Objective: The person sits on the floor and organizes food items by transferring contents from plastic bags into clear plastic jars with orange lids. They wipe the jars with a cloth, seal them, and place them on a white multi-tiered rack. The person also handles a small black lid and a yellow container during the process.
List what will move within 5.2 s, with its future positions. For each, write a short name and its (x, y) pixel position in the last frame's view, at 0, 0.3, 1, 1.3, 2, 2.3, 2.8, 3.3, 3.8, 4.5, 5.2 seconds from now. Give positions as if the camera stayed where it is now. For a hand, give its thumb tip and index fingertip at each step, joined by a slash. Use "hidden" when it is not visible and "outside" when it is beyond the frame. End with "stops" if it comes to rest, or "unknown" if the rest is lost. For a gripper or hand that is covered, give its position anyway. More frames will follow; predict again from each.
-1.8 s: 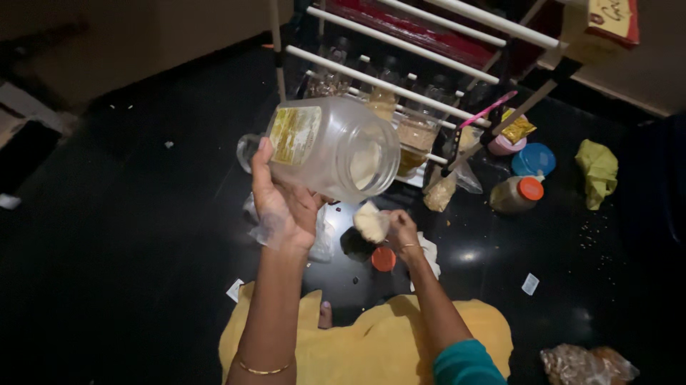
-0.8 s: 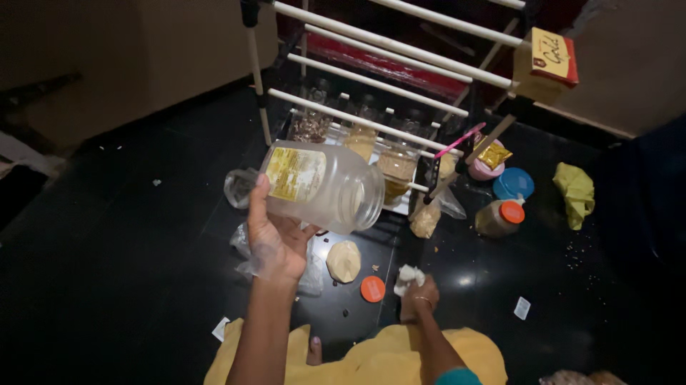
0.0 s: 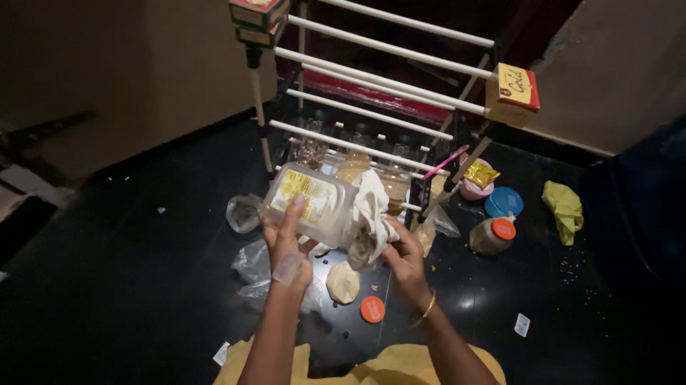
clear plastic jar with yellow label: (315, 205) (315, 206) (339, 219) (353, 212) (353, 213) (341, 217) (334, 211) (353, 210) (352, 210) (364, 219) (356, 220)
white wiping cloth: (369, 219) (353, 227) (356, 235) (369, 230) (362, 226) (343, 223) (329, 214) (337, 203) (336, 197) (356, 218) (337, 209)
left hand: (298, 204)/(276, 195) (320, 206)/(284, 191) (345, 214)/(308, 200) (349, 216)/(317, 184) (360, 227)/(317, 181) (337, 212)/(300, 188) (325, 207)/(301, 195) (351, 213)/(317, 188) (352, 215)/(313, 187) (366, 234)/(332, 187) (357, 224)/(322, 191)
right hand: (382, 243)/(377, 219) (353, 273)/(351, 240) (345, 258)/(339, 238) (363, 262)/(362, 223) (358, 269)/(356, 232) (353, 260)/(338, 238) (370, 265)/(349, 241) (358, 258)/(342, 220) (355, 255)/(350, 197) (399, 278)/(372, 194) (333, 273)/(351, 207)

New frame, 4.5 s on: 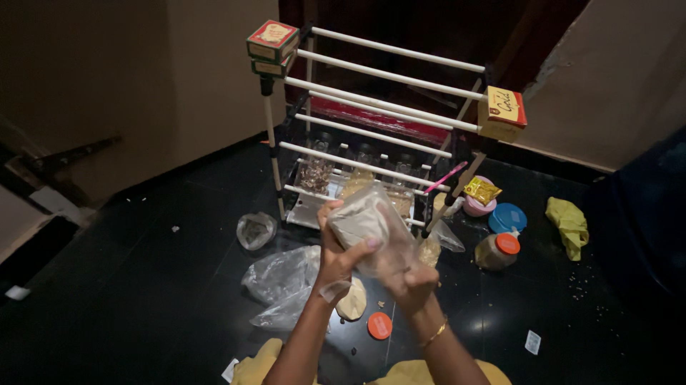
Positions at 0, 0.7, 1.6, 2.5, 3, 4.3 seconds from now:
clear plastic jar with yellow label: (371, 230) (363, 232) (335, 220) (334, 210) (333, 211) (400, 277)
white wiping cloth: (361, 222) (346, 218) (390, 224) (383, 272) (395, 272) (407, 297)
left hand: (373, 244)/(340, 201) (364, 236)/(332, 205) (339, 218)/(311, 205) (327, 224)/(291, 199) (329, 222)/(294, 202) (322, 221)/(313, 216)
right hand: (404, 283)/(378, 206) (342, 282)/(359, 220) (387, 257)/(376, 247) (392, 265)/(389, 249) (415, 242)/(405, 238) (409, 290)/(416, 276)

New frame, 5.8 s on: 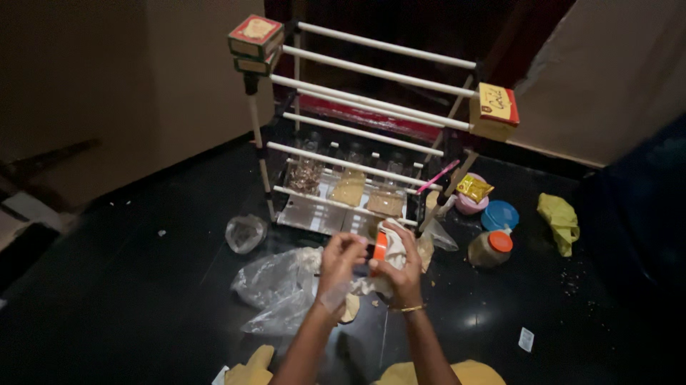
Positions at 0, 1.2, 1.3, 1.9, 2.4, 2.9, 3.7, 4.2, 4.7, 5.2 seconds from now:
orange jar lid: (379, 252) (336, 245) (340, 248) (351, 241) (343, 242) (334, 241) (324, 249) (326, 279) (366, 297) (367, 300)
white wiping cloth: (393, 248) (354, 251) (352, 246) (365, 232) (393, 310) (367, 332) stops
small plastic bag of cream-colored flour: (349, 307) (349, 307) (349, 307) (349, 307) (349, 307) (349, 307) (344, 293) (351, 294) (411, 256) (385, 253)
left hand: (361, 242)/(361, 241) (319, 224)/(338, 218) (327, 226)/(345, 214) (345, 223)/(361, 208) (319, 219)/(350, 207) (306, 219)/(337, 211) (314, 224)/(319, 223) (328, 235)/(325, 249) (370, 240)/(372, 241) (373, 237)/(377, 232)
right hand: (377, 263)/(387, 228) (349, 247)/(348, 233) (345, 249)/(345, 232) (351, 237)/(354, 226) (398, 278)/(388, 277) (371, 302)/(374, 294) (348, 301)/(355, 295) (361, 289)/(362, 284) (439, 240)/(439, 230) (413, 227)/(394, 225)

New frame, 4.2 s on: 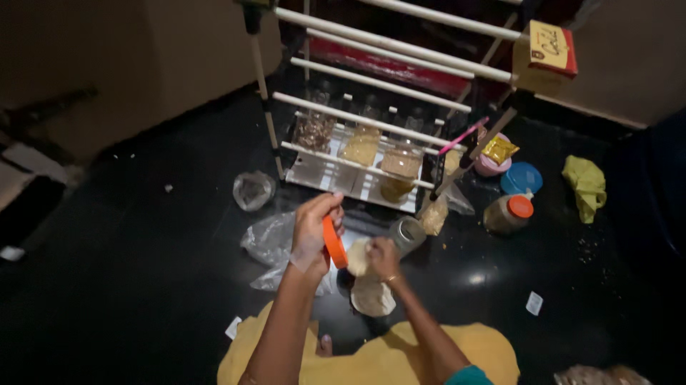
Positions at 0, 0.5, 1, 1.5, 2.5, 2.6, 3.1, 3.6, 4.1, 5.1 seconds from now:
orange jar lid: (334, 243) (377, 264) (379, 268) (376, 258) (365, 252) (365, 248) (368, 248) (366, 248) (360, 248) (364, 274)
small plastic bag of cream-colored flour: (360, 257) (457, 253) (415, 250) (398, 270) (436, 238) (434, 234) (430, 223) (425, 224) (418, 219) (490, 216)
left hand: (338, 195)/(333, 211) (385, 203)/(387, 203) (390, 200)/(393, 194) (364, 193)/(379, 192) (358, 191)/(369, 198) (359, 193)/(368, 199) (364, 199)/(363, 207) (363, 196)/(365, 204) (359, 195)/(359, 205) (405, 250)/(375, 189)
right hand: (370, 247)/(371, 242) (464, 206)/(466, 195) (435, 189)/(412, 186) (399, 241)/(402, 233) (434, 209)/(443, 195) (432, 210)/(439, 197) (433, 210)/(442, 200) (428, 220)/(438, 214) (393, 246)/(416, 217) (440, 236)/(462, 216)

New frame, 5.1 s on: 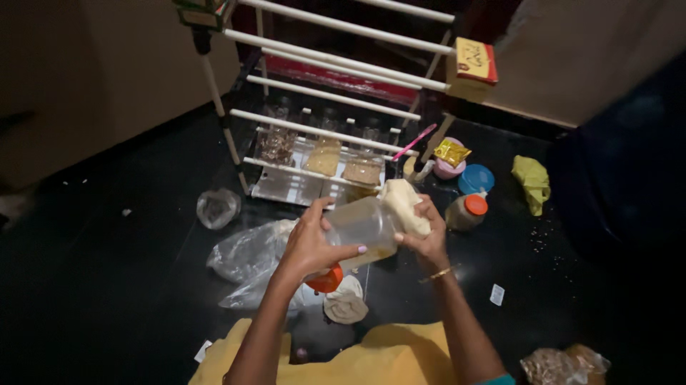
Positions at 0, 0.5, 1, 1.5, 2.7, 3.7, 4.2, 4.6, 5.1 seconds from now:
clear plastic jar with yellow label: (362, 230) (355, 272) (341, 286) (327, 287) (333, 268) (297, 268) (305, 270) (305, 270) (291, 280)
small plastic bag of cream-colored flour: (404, 206) (390, 211) (383, 214) (398, 207) (392, 198) (367, 192) (373, 184) (369, 186) (370, 190)
left hand: (362, 253)/(331, 199) (368, 282)/(346, 200) (354, 267)/(346, 205) (363, 257)/(338, 194) (359, 250)/(331, 192) (359, 238)/(314, 182) (366, 244)/(318, 184) stops
right hand: (396, 238)/(414, 218) (390, 247)/(407, 221) (363, 240)/(362, 197) (389, 214)/(392, 200) (377, 208)/(382, 181) (379, 233)/(358, 165) (370, 210)/(380, 152) (381, 197)/(397, 154) (383, 212)/(400, 175)

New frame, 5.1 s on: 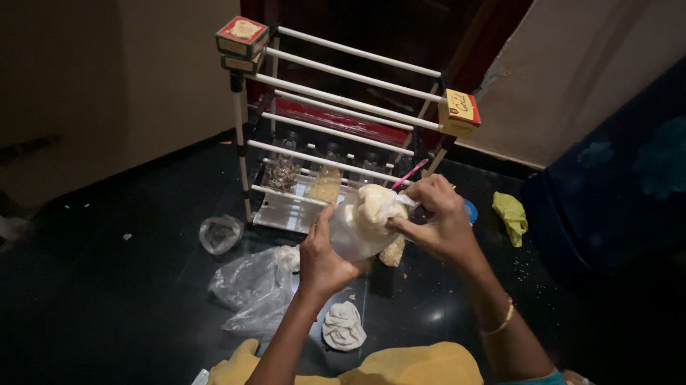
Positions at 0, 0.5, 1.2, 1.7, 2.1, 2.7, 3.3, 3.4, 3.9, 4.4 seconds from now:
clear plastic jar with yellow label: (359, 228) (364, 229) (361, 226) (338, 206) (339, 207) (356, 223) (347, 227) (346, 225) (342, 223) (354, 245)
orange jar lid: hidden hidden hidden (346, 259) (357, 262) (377, 210) (366, 211) (362, 207) (355, 201) (373, 213)
small plastic bag of cream-colored flour: (377, 209) (372, 213) (355, 229) (338, 219) (339, 218) (347, 231) (339, 232) (337, 230) (335, 233) (358, 270)
left hand: (368, 259)/(331, 203) (372, 261)/(339, 208) (367, 255)/(334, 203) (357, 234)/(304, 196) (356, 236)/(308, 196) (364, 254)/(329, 201) (363, 252)/(324, 200) (366, 252)/(321, 200) (349, 244)/(314, 200) (355, 268)/(340, 208)
right hand: (388, 226)/(401, 196) (372, 228)/(369, 213) (385, 232)/(375, 222) (367, 261)/(368, 248) (364, 265)/(366, 250) (388, 192)/(378, 181) (345, 227)/(347, 182) (342, 222)/(348, 180) (337, 215)/(340, 180) (367, 235)/(346, 205)

